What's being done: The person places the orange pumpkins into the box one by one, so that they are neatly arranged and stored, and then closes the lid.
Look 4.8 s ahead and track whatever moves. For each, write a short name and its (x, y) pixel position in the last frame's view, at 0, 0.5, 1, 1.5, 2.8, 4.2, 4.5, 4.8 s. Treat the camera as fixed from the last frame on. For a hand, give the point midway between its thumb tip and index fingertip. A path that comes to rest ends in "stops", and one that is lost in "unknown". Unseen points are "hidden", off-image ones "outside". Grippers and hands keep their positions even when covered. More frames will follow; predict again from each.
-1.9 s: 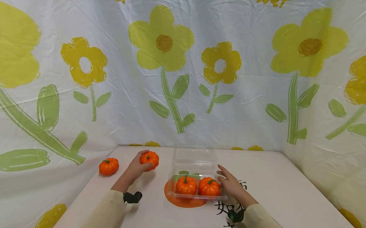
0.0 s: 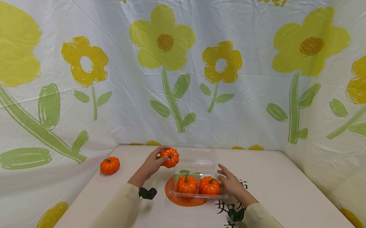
small orange pumpkin: (169, 158) (174, 158) (181, 160) (186, 161) (199, 164) (207, 167) stops
left hand: (169, 154) (175, 155) (183, 156) (188, 156) (201, 160) (208, 165) stops

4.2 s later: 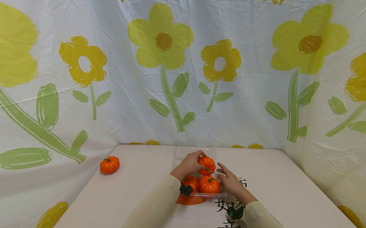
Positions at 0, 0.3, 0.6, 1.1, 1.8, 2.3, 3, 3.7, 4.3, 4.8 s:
left hand: (207, 164) (208, 165) (208, 165) (208, 166) (208, 167) (206, 163) (195, 154) (177, 151) (160, 150) (150, 151)

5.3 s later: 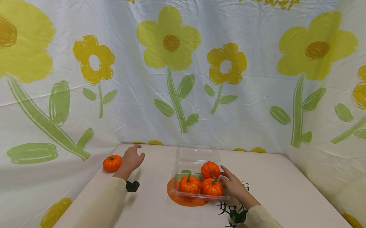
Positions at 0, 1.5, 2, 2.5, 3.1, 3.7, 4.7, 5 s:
small orange pumpkin: (112, 163) (112, 163) (112, 163) (112, 163) (117, 159) (119, 155) (131, 154) (134, 154)
left hand: (142, 151) (116, 152) (113, 154) (112, 156) (113, 160) (116, 156) (131, 154) (135, 153)

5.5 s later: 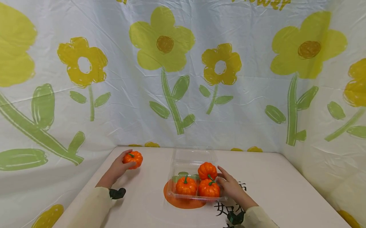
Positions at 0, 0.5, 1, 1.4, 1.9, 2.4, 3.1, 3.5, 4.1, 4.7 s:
small orange pumpkin: (133, 160) (137, 160) (143, 159) (148, 159) (152, 158) (156, 159) (163, 160) (168, 160) (176, 162) (182, 166)
left hand: (134, 157) (135, 154) (141, 152) (148, 152) (150, 151) (156, 152) (164, 155) (169, 156) (178, 158) (183, 163)

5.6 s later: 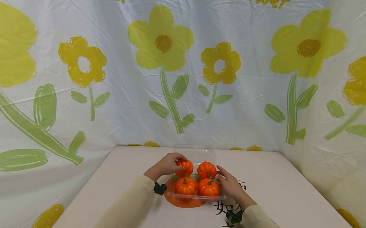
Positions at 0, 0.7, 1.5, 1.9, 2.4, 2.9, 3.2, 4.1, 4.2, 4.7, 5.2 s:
left hand: (186, 167) (187, 169) (183, 162) (177, 156) (174, 154) (173, 156) (174, 157) (174, 156) (174, 156) (174, 153) (173, 145)
right hand: (219, 172) (218, 172) (219, 168) (221, 163) (222, 161) (220, 161) (217, 161) (218, 161) (218, 161) (218, 160) (219, 152)

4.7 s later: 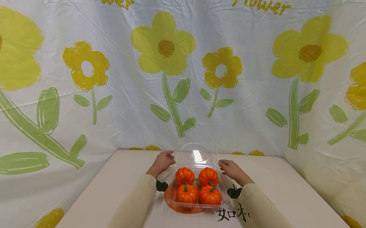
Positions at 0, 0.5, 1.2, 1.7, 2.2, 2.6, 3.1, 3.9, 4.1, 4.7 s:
clear plastic clamshell box: (197, 179) (197, 174) (197, 174) (197, 169) (198, 170) (198, 173) (198, 176) stops
left hand: (175, 157) (174, 149) (175, 145) (175, 145) (175, 151) (175, 157) (173, 164) (172, 175) (172, 178) (171, 180)
right hand: (220, 164) (221, 156) (224, 148) (224, 150) (225, 155) (226, 160) (227, 166) (229, 175) (229, 176) (228, 182)

